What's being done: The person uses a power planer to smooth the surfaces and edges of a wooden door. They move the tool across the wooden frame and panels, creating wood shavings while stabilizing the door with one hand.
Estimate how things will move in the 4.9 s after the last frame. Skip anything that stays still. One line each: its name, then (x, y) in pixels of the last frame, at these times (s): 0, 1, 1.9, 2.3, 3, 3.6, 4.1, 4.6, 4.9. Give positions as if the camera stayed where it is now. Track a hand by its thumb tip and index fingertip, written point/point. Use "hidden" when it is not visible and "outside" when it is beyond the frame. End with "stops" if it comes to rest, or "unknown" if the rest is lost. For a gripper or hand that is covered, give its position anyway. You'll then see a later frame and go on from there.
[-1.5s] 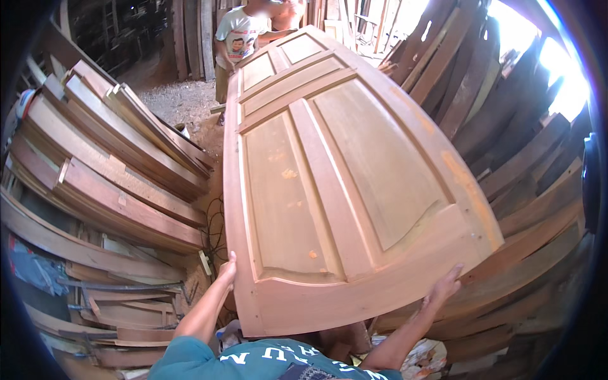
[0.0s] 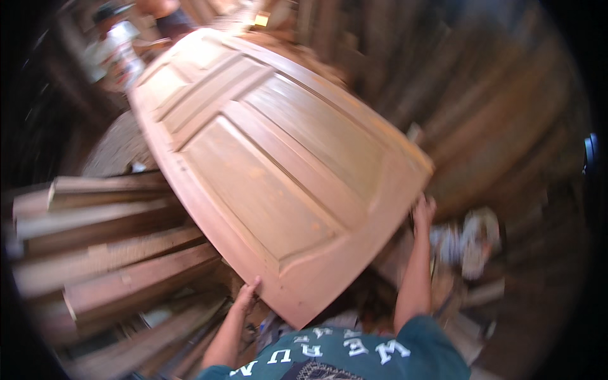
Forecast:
wooden panel door: (275, 157) (278, 155) (269, 163) (274, 174) (272, 163) stops
orange power planer with blue knob: hidden hidden hidden hidden (301, 342) (291, 348) (304, 342) (272, 302) (282, 294)
left hand: (257, 276)/(260, 276) (253, 278)/(257, 276) (254, 285)/(248, 275) (258, 280)/(255, 273) (264, 292)/(285, 280) (259, 282)/(280, 274) (233, 263)/(257, 248) (236, 262)/(257, 253) (237, 266)/(257, 254)
right hand: (420, 195)/(424, 198) (314, 332)/(313, 332) (334, 307)/(335, 307) (339, 333)/(337, 329) (304, 346)/(310, 345) (289, 353)/(292, 354) (289, 351)/(295, 351) (252, 311)/(258, 317) (262, 305)/(268, 310)

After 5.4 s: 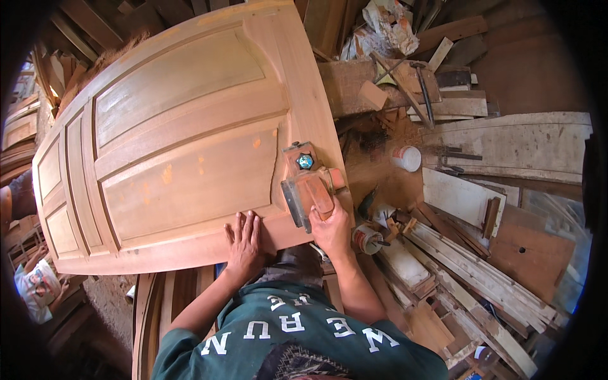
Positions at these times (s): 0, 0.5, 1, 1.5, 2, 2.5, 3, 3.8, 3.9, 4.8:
orange power planer with blue knob: (310, 185) (311, 162) (314, 133) (289, 68) (253, 32) (307, 12) (306, 8) (224, 16) (216, 12) (435, 246)
left hand: (267, 251)/(256, 217) (295, 138)/(316, 127) (297, 112)/(311, 98) (238, 110)/(225, 93) (236, 113)/(223, 96) (245, 113)/(230, 95) (234, 117)/(220, 99) (236, 116)/(222, 99) (235, 116)/(221, 99) (304, 242)/(310, 206)
right hand: (312, 207)/(320, 202) (314, 174)/(322, 170) (319, 137)/(324, 130) (294, 68)/(301, 60) (252, 18)/(263, 9) (317, 7)/(308, 2) (326, 4)/(315, 0) (229, 5)/(213, 7) (215, 5)/(201, 5) (440, 254)/(450, 243)

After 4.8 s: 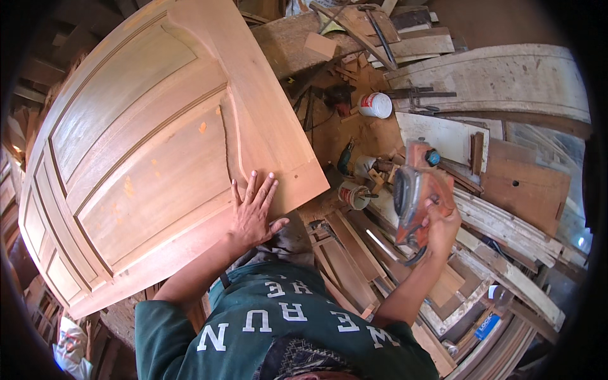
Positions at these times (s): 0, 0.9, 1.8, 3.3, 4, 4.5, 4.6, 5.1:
orange power planer with blue knob: (421, 195) (298, 180) (312, 163) (350, 106) (304, 182) (273, 136) (267, 123) (236, 46)
left hand: (278, 218)/(274, 178) (247, 220)/(240, 190) (245, 219)/(238, 192) (300, 197)/(288, 165) (245, 220)/(240, 193) (247, 220)/(243, 193) (248, 221)/(244, 193) (251, 211)/(248, 185)
right hand: (429, 203)/(437, 189) (305, 199)/(311, 192) (321, 176)/(325, 163) (353, 125)/(358, 116) (314, 202)/(320, 197) (285, 151)/(288, 139) (278, 137)/(280, 124) (233, 34)/(235, 32)

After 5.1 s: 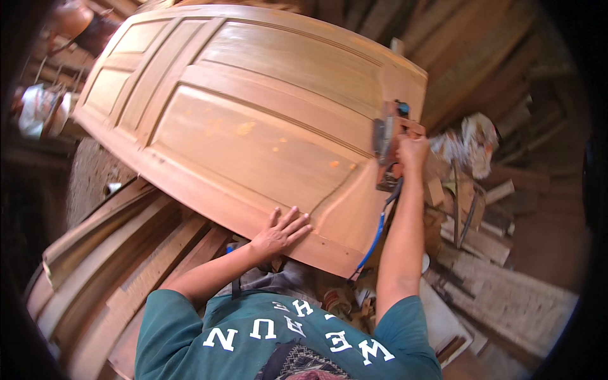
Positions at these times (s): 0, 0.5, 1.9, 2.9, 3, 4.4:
orange power planer with blue knob: (396, 141) (376, 205) (162, 165) (111, 137) (109, 136) (121, 139)
left hand: (290, 242)/(309, 225) (279, 256)/(301, 226) (136, 174)/(127, 160) (136, 220)/(134, 215) (135, 219)/(133, 215) (116, 146)/(115, 135)
right hand: (403, 132)/(404, 131) (398, 201)/(402, 196) (164, 181)/(165, 171) (113, 140)/(114, 135) (111, 139)/(112, 135) (123, 148)/(123, 142)

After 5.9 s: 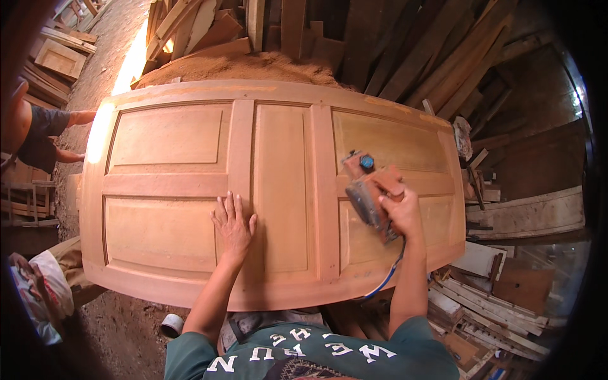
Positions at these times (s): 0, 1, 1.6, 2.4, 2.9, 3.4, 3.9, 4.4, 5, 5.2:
orange power planer with blue knob: (373, 190) (351, 106) (295, 93) (227, 86) (358, 102) (339, 102) (275, 89) (357, 105) (309, 101) (280, 118)
right hand: (379, 197)/(382, 188) (369, 107)/(364, 102) (311, 88)/(306, 85) (235, 77)/(227, 74) (374, 103)/(366, 96) (356, 102)/(350, 98) (288, 83)/(280, 80) (375, 106)/(371, 102) (314, 98)/(306, 89) (284, 110)/(282, 103)

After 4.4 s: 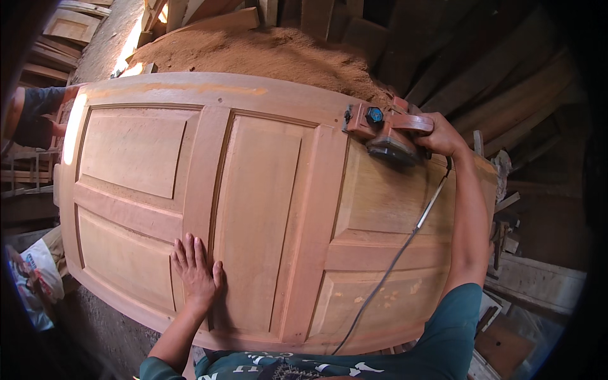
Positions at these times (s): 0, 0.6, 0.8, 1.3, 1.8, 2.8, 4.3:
orange power planer with blue knob: (389, 131) (311, 123) (258, 148) (203, 179) (207, 168) (218, 335) (213, 304)
left hand: (216, 262)/(194, 238) (224, 262)/(201, 237) (227, 263)/(203, 237) (148, 229)/(129, 210) (147, 223)/(128, 204) (146, 328)/(149, 314) (148, 286)/(148, 269)
right hand: (416, 141)/(411, 131) (319, 121)/(309, 102) (263, 138)/(265, 123) (201, 176)/(223, 161) (204, 153)/(218, 143) (230, 346)/(239, 340) (217, 321)/(223, 309)

